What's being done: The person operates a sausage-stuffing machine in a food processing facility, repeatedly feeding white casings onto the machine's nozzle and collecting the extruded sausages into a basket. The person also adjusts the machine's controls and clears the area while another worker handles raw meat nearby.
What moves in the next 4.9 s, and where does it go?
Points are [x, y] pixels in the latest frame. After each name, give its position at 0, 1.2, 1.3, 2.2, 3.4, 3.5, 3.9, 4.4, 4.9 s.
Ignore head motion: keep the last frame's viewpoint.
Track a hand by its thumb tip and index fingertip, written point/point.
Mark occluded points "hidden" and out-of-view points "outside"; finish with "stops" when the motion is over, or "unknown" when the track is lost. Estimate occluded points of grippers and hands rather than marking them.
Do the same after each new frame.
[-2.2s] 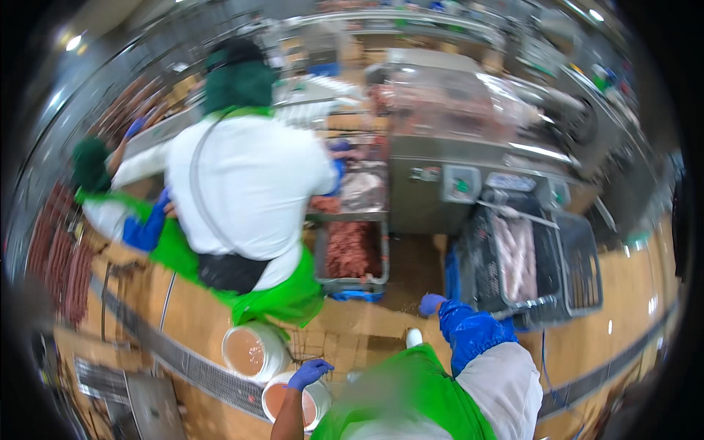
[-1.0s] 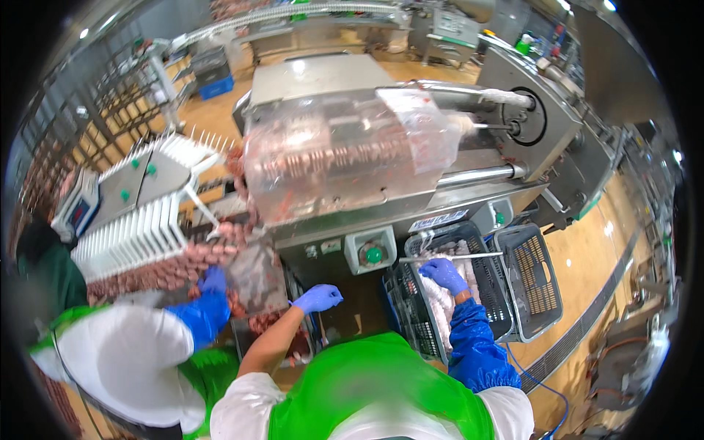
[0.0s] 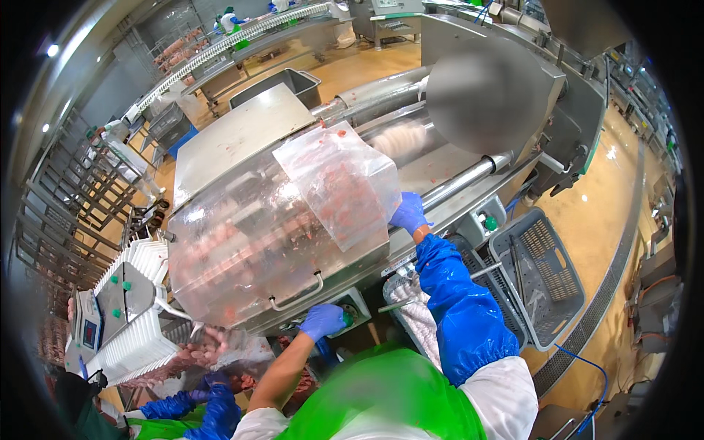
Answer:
left hand: [344, 324]/[336, 321] [344, 318]/[342, 316] [346, 319]/[343, 315] [345, 324]/[343, 320] [348, 322]/[345, 319] [345, 320]/[342, 318] [352, 315]/[349, 310] [353, 316]/[351, 309] [349, 319]/[345, 318]
right hand: [383, 208]/[389, 207] [388, 208]/[394, 204] [389, 208]/[395, 203] [396, 182]/[387, 186] [417, 156]/[414, 153] [410, 156]/[405, 152] [429, 144]/[421, 141] [430, 158]/[422, 154] [408, 173]/[402, 168]

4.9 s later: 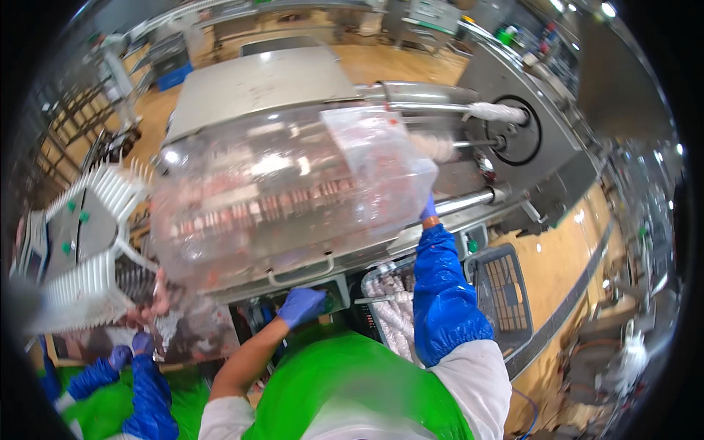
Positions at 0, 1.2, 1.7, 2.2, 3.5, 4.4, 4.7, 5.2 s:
left hand: [326, 305]/[321, 302] [323, 309]/[319, 305] [326, 304]/[322, 302] [328, 302]/[328, 298] [321, 305]/[318, 304] [334, 312]/[329, 310] [335, 351]/[332, 347] [314, 367]/[316, 366]
right hand: [419, 180]/[414, 174] [457, 159]/[448, 154] [441, 160]/[429, 157] [443, 176]/[436, 174] [406, 201]/[411, 200] stops

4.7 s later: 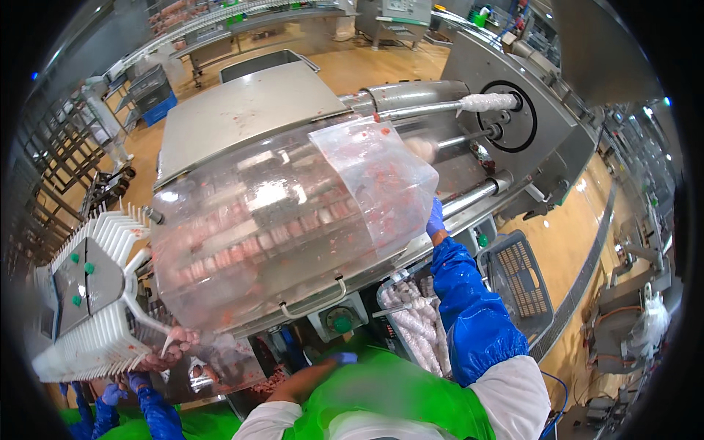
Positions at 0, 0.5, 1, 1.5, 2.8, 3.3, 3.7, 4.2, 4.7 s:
left hand: [360, 363]/[356, 360] [341, 383]/[343, 382] [314, 381]/[318, 378] [228, 382]/[232, 376] [340, 319]/[335, 319] [344, 319]/[342, 317] [338, 323]/[338, 320] [330, 331]/[326, 325] [329, 330]/[326, 326]
right hand: [406, 201]/[410, 201] [407, 204]/[412, 205] [406, 203]/[411, 202] [399, 205]/[406, 202] [395, 205]/[401, 202] [415, 195]/[416, 193] [412, 204]/[416, 197] [379, 175]/[370, 161] [444, 227]/[442, 212]

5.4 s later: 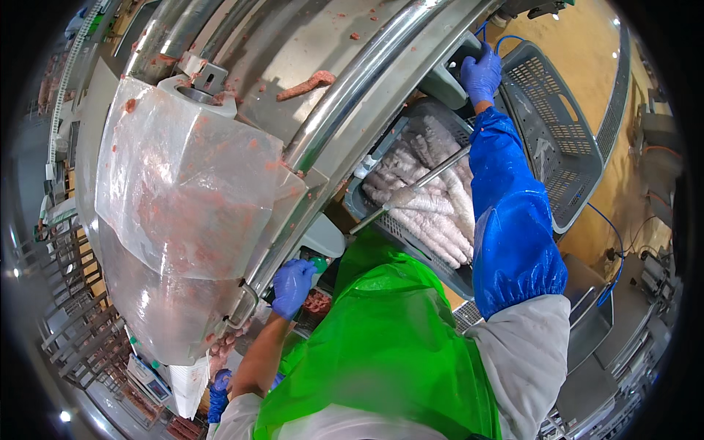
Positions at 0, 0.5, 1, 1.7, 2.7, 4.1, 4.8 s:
metal casing loading tube: [416, 186] [416, 186] [416, 186] [362, 217] [99, 212] [161, 23] [528, 143]
white shirred sausage casing: [401, 197] [401, 197] [401, 197] [371, 217] [106, 188] outside hidden
left hand: [314, 270]/[310, 266] [315, 269]/[311, 267] [323, 265]/[320, 261] [352, 304]/[320, 260] [118, 289]/[117, 306] [74, 277]/[56, 282] [126, 37]/[122, 44]
right hand: [470, 56]/[483, 43] [470, 58]/[480, 43] [467, 138]/[458, 103] [503, 112]/[545, 141] [117, 134]/[108, 136] [269, 20]/outside [524, 54]/[510, 47]

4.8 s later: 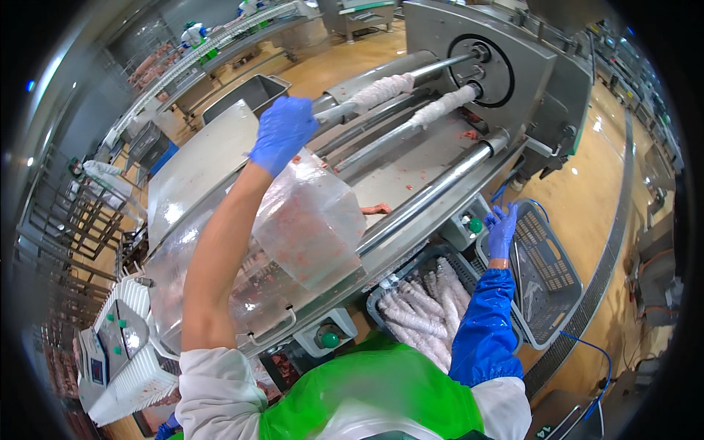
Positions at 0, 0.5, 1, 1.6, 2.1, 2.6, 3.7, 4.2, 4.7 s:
white shirred sausage casing: [377, 91] [351, 157] stops
left hand: [309, 116]/[303, 117] [354, 334]/[352, 329] [323, 345]/[318, 345] [325, 343]/[321, 342] [325, 343]/[321, 343] [327, 343]/[322, 344] [311, 373]/[312, 371] [321, 340]/[333, 345] [288, 361]/[299, 360]
right hand: [514, 206]/[508, 203] [471, 202]/[486, 192] [479, 209]/[489, 205] [478, 208]/[489, 202] [479, 208]/[489, 203] [480, 207]/[491, 200] [377, 225]/[375, 208] [400, 252]/[399, 248] [385, 269]/[384, 269]

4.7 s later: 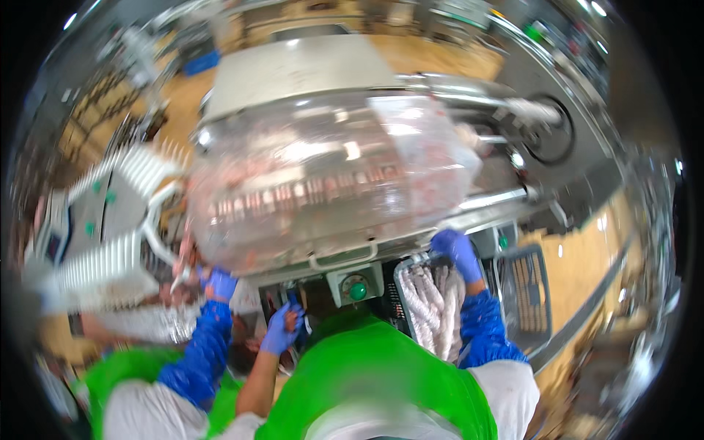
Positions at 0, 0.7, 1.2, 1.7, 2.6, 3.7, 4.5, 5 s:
left hand: [286, 302]/[297, 305] [354, 295]/[346, 295] [346, 290]/[342, 288] [346, 290]/[342, 289] [349, 292]/[345, 290] [359, 286]/[357, 282] [349, 295]/[341, 295] [346, 297]/[336, 297]
right hand: [435, 242]/[432, 243] [439, 194]/[442, 198] [438, 195]/[440, 195] [436, 193]/[440, 195] [439, 193]/[444, 194] [456, 195]/[457, 189] [478, 204]/[480, 192] [499, 236]/[512, 224]

